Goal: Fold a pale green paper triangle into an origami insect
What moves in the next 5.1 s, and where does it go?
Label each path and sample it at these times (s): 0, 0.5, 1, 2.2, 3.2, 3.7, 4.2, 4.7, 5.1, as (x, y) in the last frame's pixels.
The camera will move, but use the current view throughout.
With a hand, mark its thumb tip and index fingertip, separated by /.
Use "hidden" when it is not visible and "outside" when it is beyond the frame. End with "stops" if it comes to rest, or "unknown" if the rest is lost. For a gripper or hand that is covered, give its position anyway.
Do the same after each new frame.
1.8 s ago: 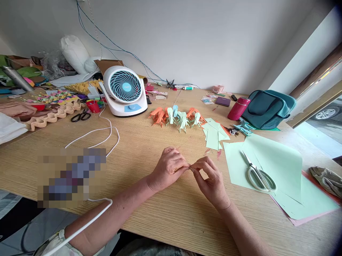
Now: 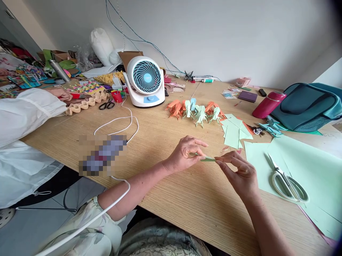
pale green folded origami paper: (207, 159) (205, 159) (208, 156) (204, 165) (211, 156) (208, 150) (208, 149) (210, 156) (211, 158)
left hand: (206, 158)/(205, 159) (207, 158)/(208, 157) (204, 151)/(206, 142) (207, 160)/(199, 161) (211, 159)/(206, 159) (207, 152)/(201, 155) (205, 150)/(199, 153) (208, 155)/(202, 157) (209, 160)/(204, 155)
right hand: (218, 162)/(214, 159) (215, 162)/(211, 162) (217, 156)/(215, 161) (207, 160)/(208, 166) (217, 155)/(218, 159) (208, 158)/(205, 168) (203, 163)/(204, 164) (213, 157)/(210, 156) (213, 157)/(213, 158)

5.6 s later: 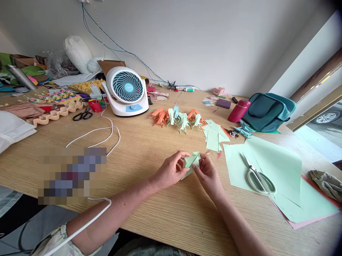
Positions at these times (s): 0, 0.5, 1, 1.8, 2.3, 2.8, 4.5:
pale green folded origami paper: (191, 163) (190, 164) (189, 168) (192, 172) (192, 174) (192, 177) (187, 184)
left hand: (189, 169)/(190, 158) (185, 161)/(189, 156) (186, 159)/(191, 160) (190, 162)/(192, 165) (194, 167)/(195, 167) (197, 172)/(201, 170) (192, 168)/(201, 179)
right hand: (193, 164)/(194, 157) (194, 164)/(199, 149) (197, 166)/(192, 159) (197, 161)/(194, 162) (193, 164)/(193, 169) (194, 166)/(191, 163) (194, 172)/(197, 172)

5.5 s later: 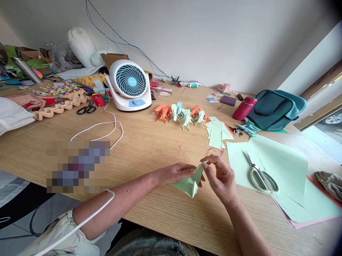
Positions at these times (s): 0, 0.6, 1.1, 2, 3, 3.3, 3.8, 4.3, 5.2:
pale green folded origami paper: (192, 183) (192, 183) (191, 175) (192, 171) (191, 169) (190, 169) (190, 170) (188, 164) (182, 154)
left hand: (198, 172)/(205, 182) (197, 179)/(204, 173) (196, 171)/(200, 168) (193, 167)/(198, 163) (193, 163)/(196, 163) (192, 162)/(195, 162) (191, 162)/(194, 162) (189, 154)/(193, 158) (184, 147)/(185, 152)
right hand: (204, 164)/(202, 166) (207, 165)/(203, 166) (203, 167)/(199, 166) (193, 167)/(191, 166) (198, 164)/(195, 161) (198, 163)/(195, 162) (200, 163)/(194, 161) (201, 164)/(199, 154) (188, 170)/(192, 154)

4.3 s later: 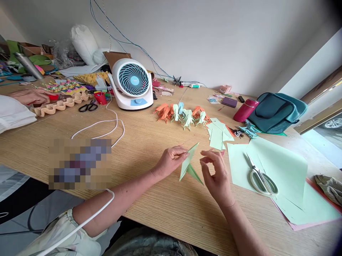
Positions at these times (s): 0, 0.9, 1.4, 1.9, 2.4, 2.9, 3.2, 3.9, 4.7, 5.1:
pale green folded origami paper: (189, 164) (183, 154) (182, 155) (189, 160) (198, 160) (200, 163) (201, 163) (202, 163) (197, 159) (196, 158)
left hand: (190, 154)/(194, 158) (185, 147)/(186, 152) (186, 148)/(186, 155) (192, 156)/(187, 158) (194, 158)/(192, 161) (193, 162)/(195, 162) (194, 163)/(197, 162) (194, 164)/(194, 163) (191, 161)/(196, 159) (191, 161)/(196, 159)
right hand: (202, 164)/(200, 154) (189, 169)/(194, 154) (189, 168)/(183, 157) (191, 168)/(186, 162) (195, 162)/(198, 167) (198, 161)/(199, 158) (200, 164)/(201, 162) (200, 164)/(202, 160) (198, 164)/(195, 161) (197, 164)/(193, 162)

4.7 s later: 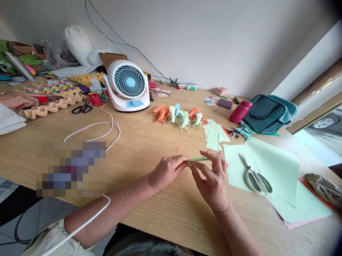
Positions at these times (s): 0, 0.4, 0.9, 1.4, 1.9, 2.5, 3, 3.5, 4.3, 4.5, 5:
right hand: (195, 166)/(192, 163) (194, 166)/(190, 164) (196, 165)/(193, 163) (196, 164)/(194, 164) (195, 165)/(193, 164) (199, 163)/(199, 158) (197, 166)/(196, 164) (198, 164)/(197, 163) (199, 164)/(198, 166) (198, 164)/(197, 164) (197, 164)/(199, 166)

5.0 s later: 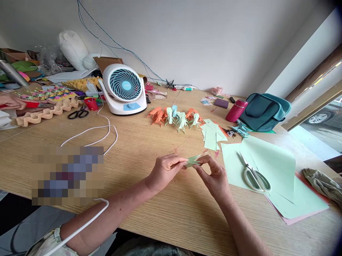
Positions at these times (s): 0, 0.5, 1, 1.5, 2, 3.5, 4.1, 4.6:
pale green folded origami paper: (192, 161) (193, 159) (193, 159) (191, 163) (191, 165) (189, 159) (194, 182) (194, 180)
left hand: (186, 164)/(190, 162) (185, 164)/(190, 162) (185, 164)/(190, 162) (186, 164)/(190, 163) (187, 165)/(191, 163) (183, 160)/(179, 165) (189, 174)/(186, 177) (190, 174)/(187, 178)
right hand: (195, 165)/(197, 166) (195, 165)/(199, 164) (195, 166)/(195, 166) (195, 165)/(194, 164) (196, 164)/(193, 163) (210, 155)/(207, 153) (193, 170)/(191, 173) (194, 168)/(194, 172)

